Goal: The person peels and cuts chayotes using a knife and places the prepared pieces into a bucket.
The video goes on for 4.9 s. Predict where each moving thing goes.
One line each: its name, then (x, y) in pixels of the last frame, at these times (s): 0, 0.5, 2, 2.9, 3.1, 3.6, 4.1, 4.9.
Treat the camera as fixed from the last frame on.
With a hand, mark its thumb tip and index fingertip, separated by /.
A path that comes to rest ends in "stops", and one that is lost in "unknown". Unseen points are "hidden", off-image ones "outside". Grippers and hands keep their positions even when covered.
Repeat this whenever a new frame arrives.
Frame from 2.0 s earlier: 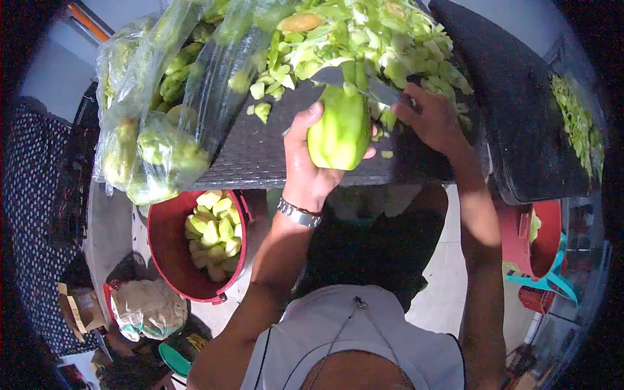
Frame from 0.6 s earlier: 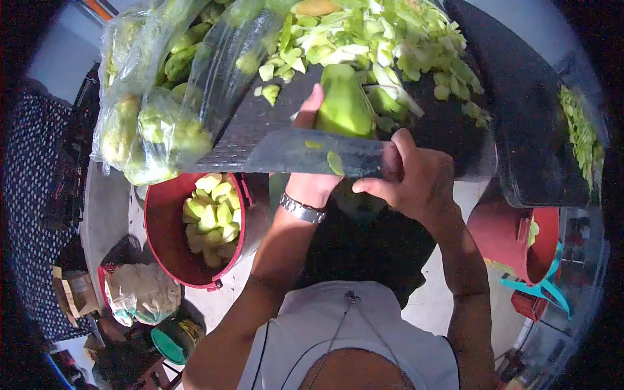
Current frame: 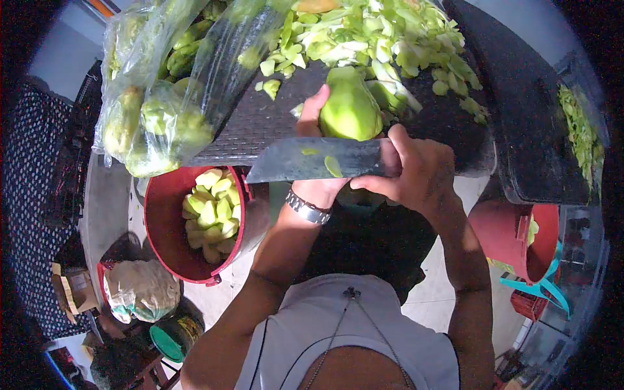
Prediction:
green chayote: (349, 109) (349, 93) (344, 107) (345, 119) (355, 98) (358, 104) (353, 107) (348, 116)
large kitchen knife: (336, 159) (341, 128) hidden (373, 95) (340, 136) (337, 160) (348, 120) (380, 89)
left hand: (319, 86)/(352, 85) (311, 85)/(345, 80) (307, 87)/(344, 78) (316, 91)/(346, 80) (327, 89)/(357, 86) (330, 85)/(362, 85) (316, 95)/(356, 91) (321, 91)/(359, 92)
right hand: (356, 187)/(396, 147) (378, 157)/(404, 142) (424, 99)/(434, 101) (401, 132)/(425, 126) (374, 161)/(401, 143) (373, 179)/(398, 149) (390, 144)/(410, 123) (401, 120)/(421, 107)

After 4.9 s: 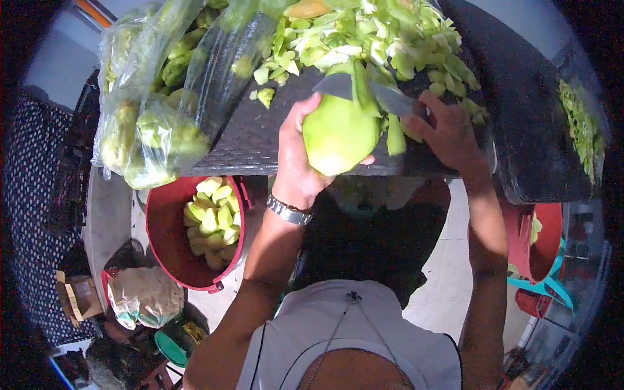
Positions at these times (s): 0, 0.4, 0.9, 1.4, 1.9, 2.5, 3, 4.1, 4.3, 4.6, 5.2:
green chayote: (341, 125) (341, 120) (355, 104) (354, 105) (349, 126) (357, 102) (358, 102) (356, 101) (354, 102) (351, 114) (366, 112)
large kitchen knife: (374, 95) (359, 113) (336, 141) (342, 140) (380, 69) (333, 143) (342, 144) (332, 141) (337, 148) (356, 123) (335, 145)
left hand: (312, 100)/(352, 100) (309, 95)/(351, 93) (314, 105)/(351, 102) (312, 109)/(342, 107) (321, 117)/(354, 112) (320, 106)/(356, 104) (300, 119)/(342, 114) (325, 96)/(367, 95) (319, 105)/(365, 99) (311, 116)/(360, 102) (331, 107)/(379, 103)
right hand: (396, 126)/(417, 111) (430, 104)/(418, 80) (369, 173)/(398, 144) (383, 160)/(403, 140) (417, 107)/(406, 86) (369, 175)/(400, 145) (383, 168)/(402, 137) (369, 172)/(393, 142) (372, 178)/(398, 144) (386, 156)/(411, 131) (372, 179)/(399, 145)

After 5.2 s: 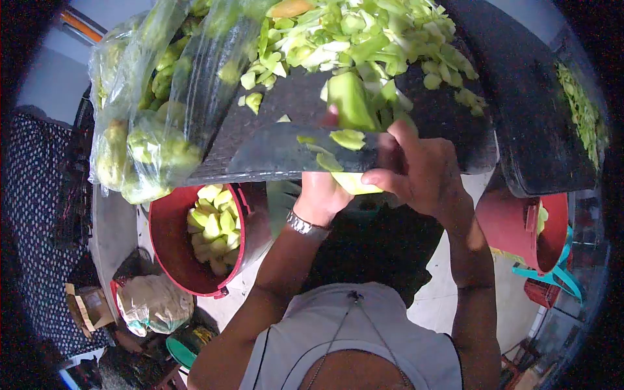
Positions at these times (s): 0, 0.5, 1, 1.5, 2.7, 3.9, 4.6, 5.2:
green chayote: (353, 113) (345, 119) (345, 115) (348, 135) (313, 104) (333, 106) (335, 102) (335, 109)
large kitchen knife: (322, 150) (329, 174) (336, 143) (346, 109) (379, 33) (317, 163) (319, 159) (341, 114)
left hand: (316, 110)/(367, 102) (316, 101)/(356, 95) (310, 108)/(346, 97) (307, 113)/(355, 107) (284, 83)/(306, 73) (296, 82)/(329, 74) (300, 80)/(340, 73) (294, 91)/(334, 83)
right hand: (361, 185)/(391, 145) (363, 203)/(395, 167) (374, 174)/(399, 133) (393, 140)/(395, 112) (370, 84)/(404, 72) (351, 189)/(380, 143) (360, 182)/(383, 141) (380, 141)/(400, 112)

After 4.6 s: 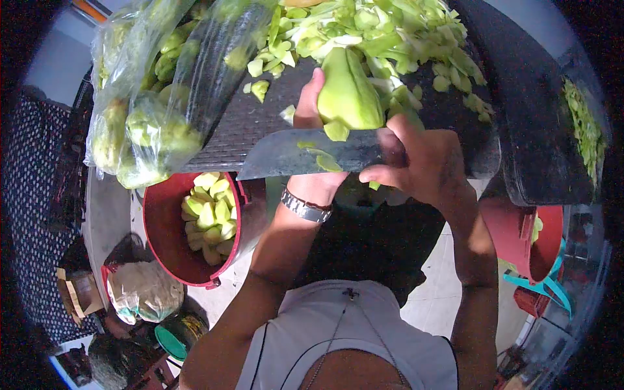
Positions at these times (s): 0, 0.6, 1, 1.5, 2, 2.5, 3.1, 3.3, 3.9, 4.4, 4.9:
green chayote: (348, 95) (346, 103) (347, 103) (348, 99) (340, 110) (339, 98) (335, 111) (348, 95) (345, 104) (333, 104) (340, 110)
large kitchen knife: (327, 152) (352, 108) (376, 55) (327, 112) (397, 41) (321, 151) (351, 101) (334, 133) (347, 119) (403, 59) (408, 37)
left hand: (314, 70)/(354, 66) (305, 81)/(346, 76) (307, 75)/(350, 72) (300, 88)/(338, 80) (301, 82)/(349, 77) (316, 82)/(353, 83) (307, 91)/(337, 79) (309, 82)/(346, 76) (309, 94)/(336, 87) (295, 82)/(332, 72) (300, 92)/(346, 85)
right hand: (367, 178)/(393, 138) (389, 138)/(410, 111) (405, 97)/(416, 98) (372, 133)/(392, 112) (427, 83)/(429, 71) (361, 180)/(387, 141) (388, 139)/(412, 115) (375, 166)/(398, 133) (392, 141)/(404, 116) (432, 91)/(426, 72) (435, 81)/(452, 81)

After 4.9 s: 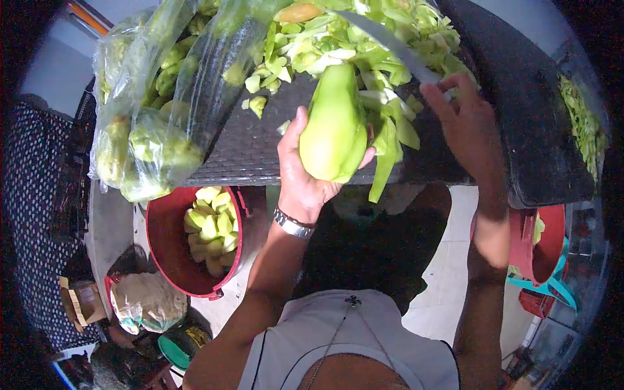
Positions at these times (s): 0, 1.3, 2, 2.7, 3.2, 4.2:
green chayote: (333, 125) (336, 142) (341, 136) (341, 146) (349, 115) (340, 117)
large kitchen knife: (398, 49) (341, 125) (324, 109) (330, 127) (330, 142) (336, 156)
left hand: (294, 109)/(339, 100) (294, 127)/(344, 112) (317, 122)/(344, 110) (329, 140)/(347, 122) (367, 161)/(342, 119) (373, 177)/(335, 87)
right hand: (425, 92)/(443, 90) (395, 146)/(412, 110) (380, 125)/(396, 109) (393, 136)/(407, 117) (380, 158)/(401, 118) (372, 181)/(404, 150)

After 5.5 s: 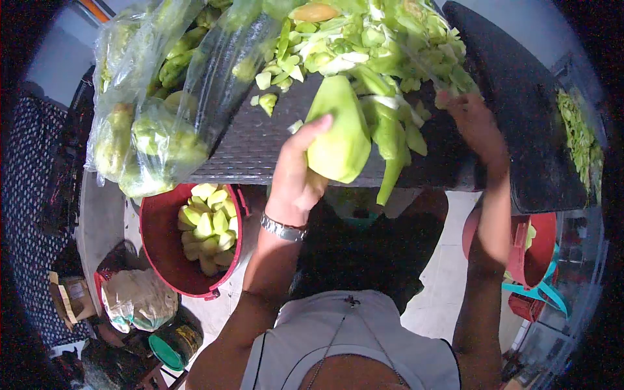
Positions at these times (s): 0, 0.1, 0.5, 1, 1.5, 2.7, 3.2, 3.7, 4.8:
green chayote: (338, 131) (331, 124) (292, 129) (271, 160) (240, 169) (297, 167) (338, 103) (350, 122) (347, 134)
large kitchen knife: (421, 66) (424, 72) (370, 121) (328, 40) (324, 140) (395, 52) (424, 92) (400, 109) (386, 131)
pile of green chayote peels: (375, 45) (375, 45) (375, 45) (371, 39) (363, 54) (364, 36) (389, 46) stops
left hand: (325, 117)/(342, 114) (308, 104)/(337, 101) (254, 114)/(286, 101) (233, 156)/(272, 135) (195, 172)/(238, 136) (259, 128)/(292, 126) (299, 71)/(328, 64) (310, 80)/(340, 75) (316, 87)/(340, 91)
right hand: (442, 98)/(455, 99) (432, 112)/(450, 106) (381, 173)/(412, 153) (326, 76)/(347, 69) (375, 155)/(376, 132) (427, 71)/(427, 53) (417, 139)/(408, 139) (401, 173)/(381, 168) (394, 193)/(385, 155)

